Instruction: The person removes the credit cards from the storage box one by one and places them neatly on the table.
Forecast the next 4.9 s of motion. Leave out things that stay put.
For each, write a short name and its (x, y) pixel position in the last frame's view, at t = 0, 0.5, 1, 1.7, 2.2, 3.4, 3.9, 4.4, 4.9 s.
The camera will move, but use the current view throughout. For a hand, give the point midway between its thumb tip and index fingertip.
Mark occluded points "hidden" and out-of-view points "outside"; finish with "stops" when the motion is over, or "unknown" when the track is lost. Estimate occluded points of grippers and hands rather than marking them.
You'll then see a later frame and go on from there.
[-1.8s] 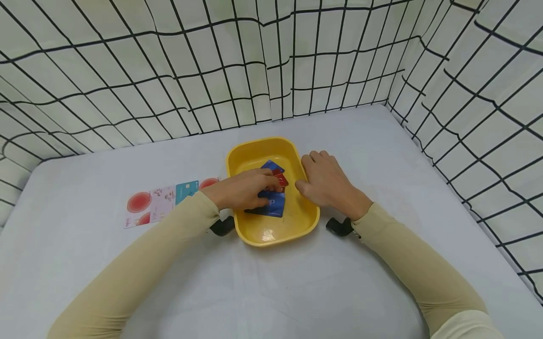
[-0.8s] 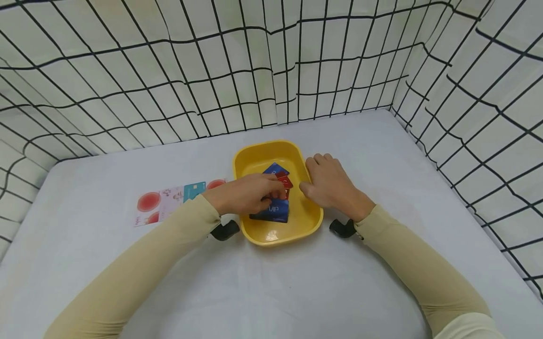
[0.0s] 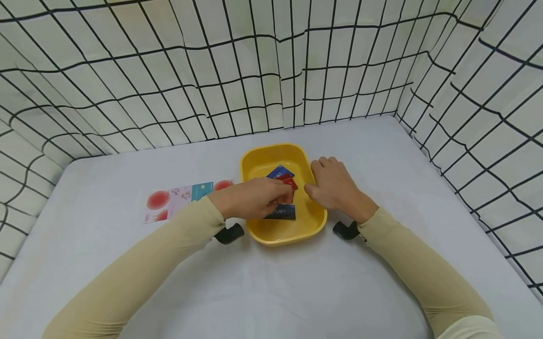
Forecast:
blue VIP card: (280, 212) (280, 211) (279, 210) (270, 201) (264, 201) (230, 180) (212, 175) (203, 176) (195, 179)
left hand: (273, 205) (274, 204) (270, 203) (257, 196) (250, 195) (211, 174) (189, 169) (181, 171) (172, 174)

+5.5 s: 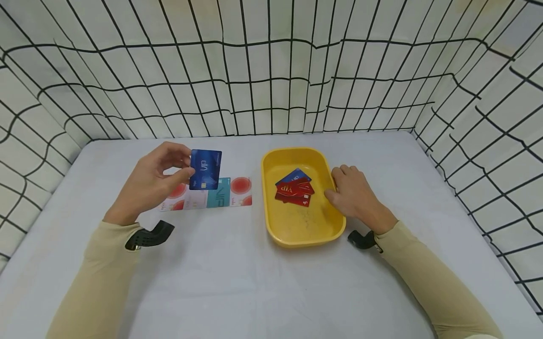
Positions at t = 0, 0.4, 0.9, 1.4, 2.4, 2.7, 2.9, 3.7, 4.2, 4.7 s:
blue VIP card: (204, 169) (191, 165) (174, 165) (159, 172) (148, 190) (147, 192) stops
left hand: (184, 164) (169, 160) (153, 159) (140, 166) (130, 183) (130, 185) (131, 187) stops

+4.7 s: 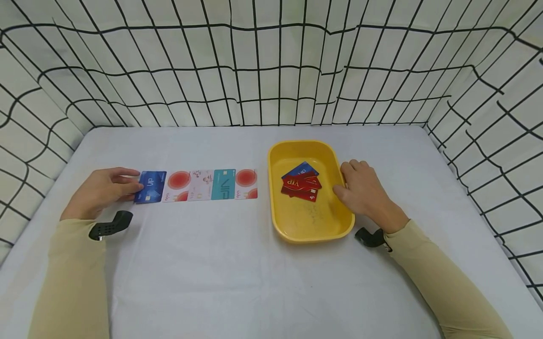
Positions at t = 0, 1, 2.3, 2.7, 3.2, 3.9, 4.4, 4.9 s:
left hand: (133, 180) (137, 169) (226, 139) (251, 145) (277, 160) (295, 180) (300, 187) (299, 188)

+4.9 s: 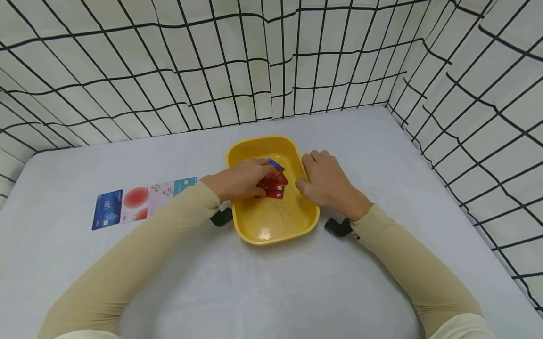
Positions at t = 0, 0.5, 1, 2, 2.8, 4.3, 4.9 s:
pair of red VIP cards: (271, 187) (270, 187) (271, 188) (269, 192) (266, 193) (240, 181) (220, 183)
left hand: (263, 187) (262, 188) (263, 189) (263, 186) (259, 190) (224, 176) (196, 177)

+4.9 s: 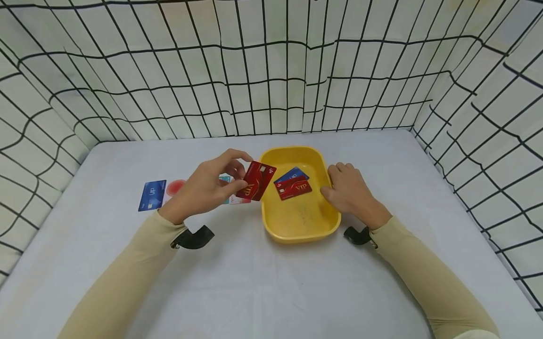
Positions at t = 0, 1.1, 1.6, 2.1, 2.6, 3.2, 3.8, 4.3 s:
pair of red VIP cards: (256, 181) (239, 194) (238, 200) (235, 208) (238, 213) (239, 216) (239, 218) (248, 222)
left hand: (239, 173) (224, 188) (222, 193) (219, 199) (220, 205) (222, 208) (222, 209) (221, 204)

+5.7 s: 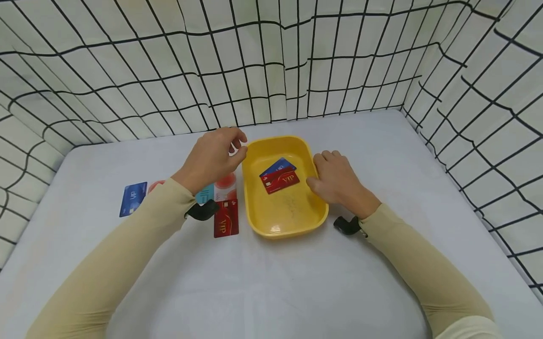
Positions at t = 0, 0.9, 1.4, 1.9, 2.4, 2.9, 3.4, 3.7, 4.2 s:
left hand: (236, 148) (272, 155) (278, 166) (277, 174) (278, 174) (277, 175) (275, 171) stops

